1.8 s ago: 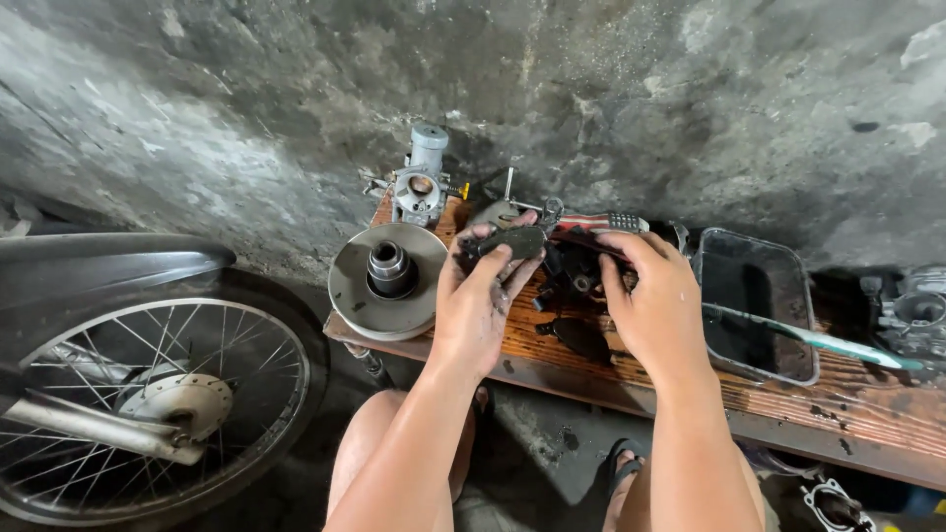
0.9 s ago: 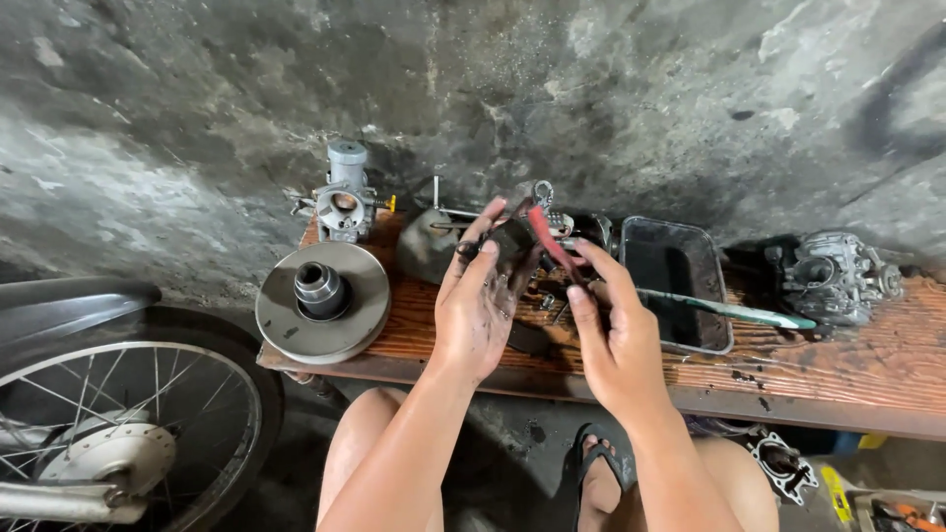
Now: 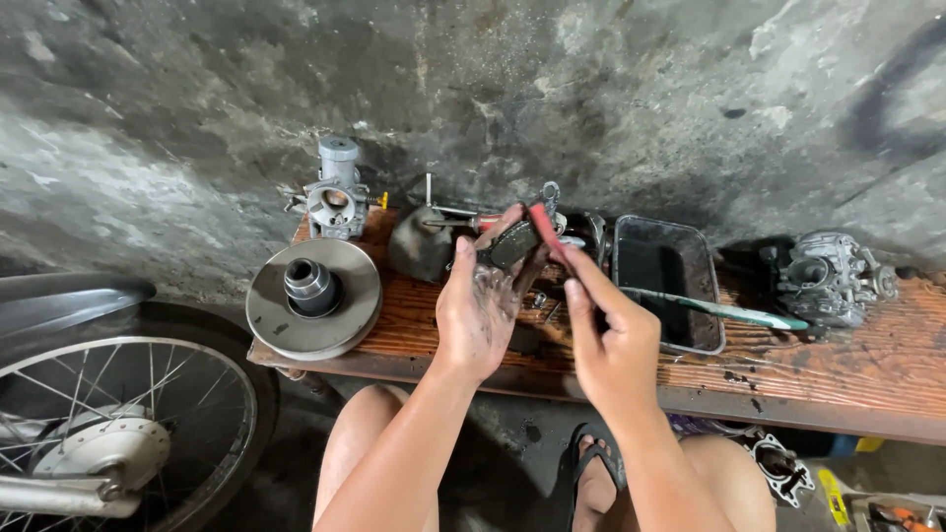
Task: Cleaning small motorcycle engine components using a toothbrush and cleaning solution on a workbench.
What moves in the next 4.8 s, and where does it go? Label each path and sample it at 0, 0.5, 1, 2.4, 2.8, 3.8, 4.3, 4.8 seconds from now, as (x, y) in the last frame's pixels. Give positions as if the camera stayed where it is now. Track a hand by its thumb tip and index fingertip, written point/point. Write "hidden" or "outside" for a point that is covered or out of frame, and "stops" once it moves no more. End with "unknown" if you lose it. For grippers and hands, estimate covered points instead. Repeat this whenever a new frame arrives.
red toothbrush: (566, 265) (563, 264) (564, 265) (547, 275) (557, 270) (575, 260) (570, 267) (563, 270)
left hand: (464, 237)/(512, 213) (466, 236)/(517, 211) (467, 238)/(519, 211) (515, 267)/(520, 211) stops
right hand: (573, 288)/(565, 253) (572, 290)/(565, 254) (568, 291)/(569, 248) (555, 300)/(547, 262) (563, 298)/(552, 261) (583, 281)/(578, 246) (576, 290)/(570, 250) (570, 295)/(566, 258)

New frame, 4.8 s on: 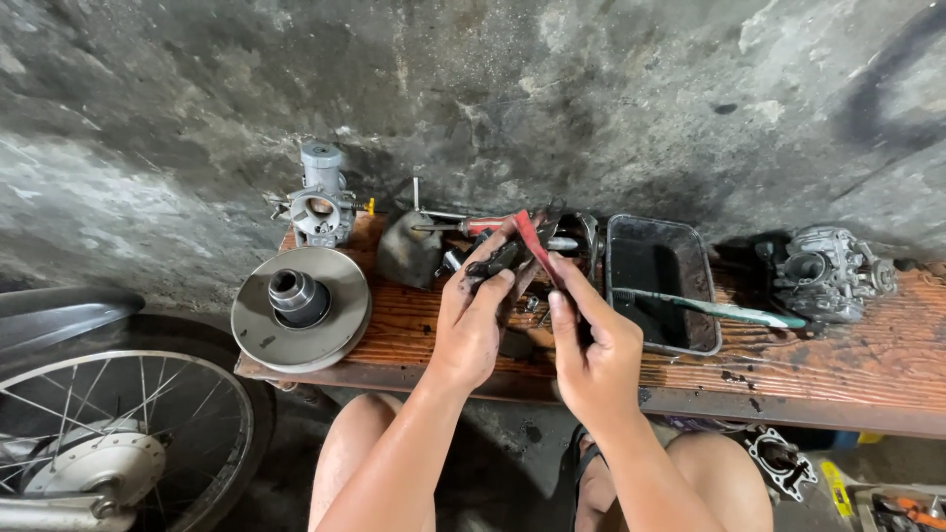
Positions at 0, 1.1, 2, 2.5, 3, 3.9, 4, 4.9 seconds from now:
dark metal brake pad with eyelet: (511, 254) (510, 250) (524, 245) (517, 243) (488, 240) (494, 233) stops
red toothbrush: (553, 273) (541, 275) (524, 281) (505, 296) (537, 279) (511, 288) (528, 280) (513, 285)
left hand: (508, 273)/(514, 224) (507, 276)/(508, 232) (440, 252)/(520, 217) (447, 248)/(509, 210) (453, 241)/(486, 206) (447, 239)/(481, 206) (452, 237)/(481, 210) (446, 238)/(474, 206)
right hand: (560, 299)/(555, 261) (548, 301)/(543, 264) (530, 312)/(527, 272) (511, 327)/(506, 288) (542, 310)/(545, 268) (519, 318)/(516, 281) (536, 308)/(534, 271) (523, 314)/(523, 278)

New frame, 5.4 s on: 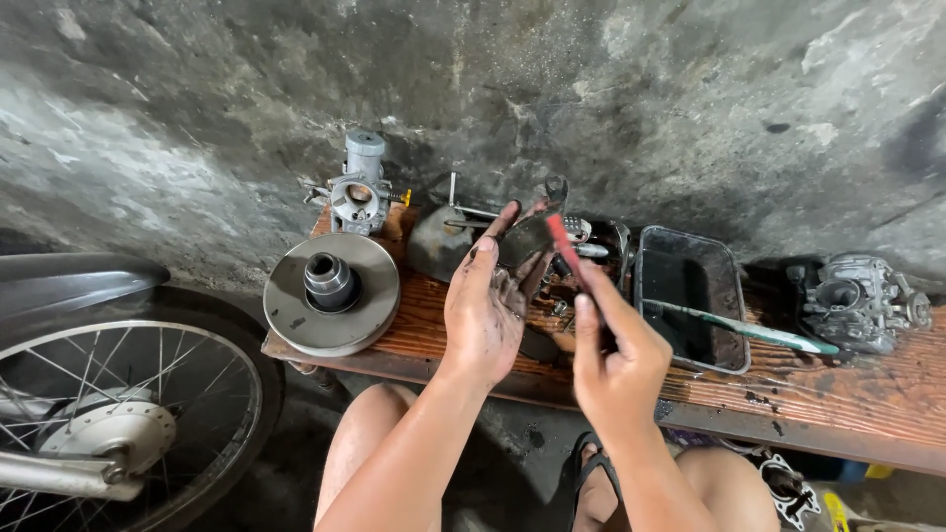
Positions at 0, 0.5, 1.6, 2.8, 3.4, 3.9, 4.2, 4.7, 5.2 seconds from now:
dark metal brake pad with eyelet: (526, 236) (528, 238) (538, 247) (515, 240) (442, 238) (404, 275) (381, 265) (448, 318) (462, 339)
red toothbrush: (581, 275) (568, 284) (592, 274) (554, 290) (559, 246) (540, 224) (538, 218) (547, 230) (547, 230)
left hand: (488, 239)/(513, 206) (489, 239)/(514, 206) (504, 243)/(524, 207) (481, 236)/(509, 205) (404, 241)/(437, 210) (417, 262)/(424, 248) (400, 257)/(395, 232) (451, 283)/(437, 267) (452, 297)/(449, 282)
right hand: (581, 302)/(587, 267) (570, 312)/(572, 276) (598, 303)/(597, 271) (560, 321)/(564, 279) (574, 263)/(569, 249) (562, 229)/(556, 221) (560, 226)/(550, 214) (546, 310)/(538, 296) (554, 308)/(550, 285)

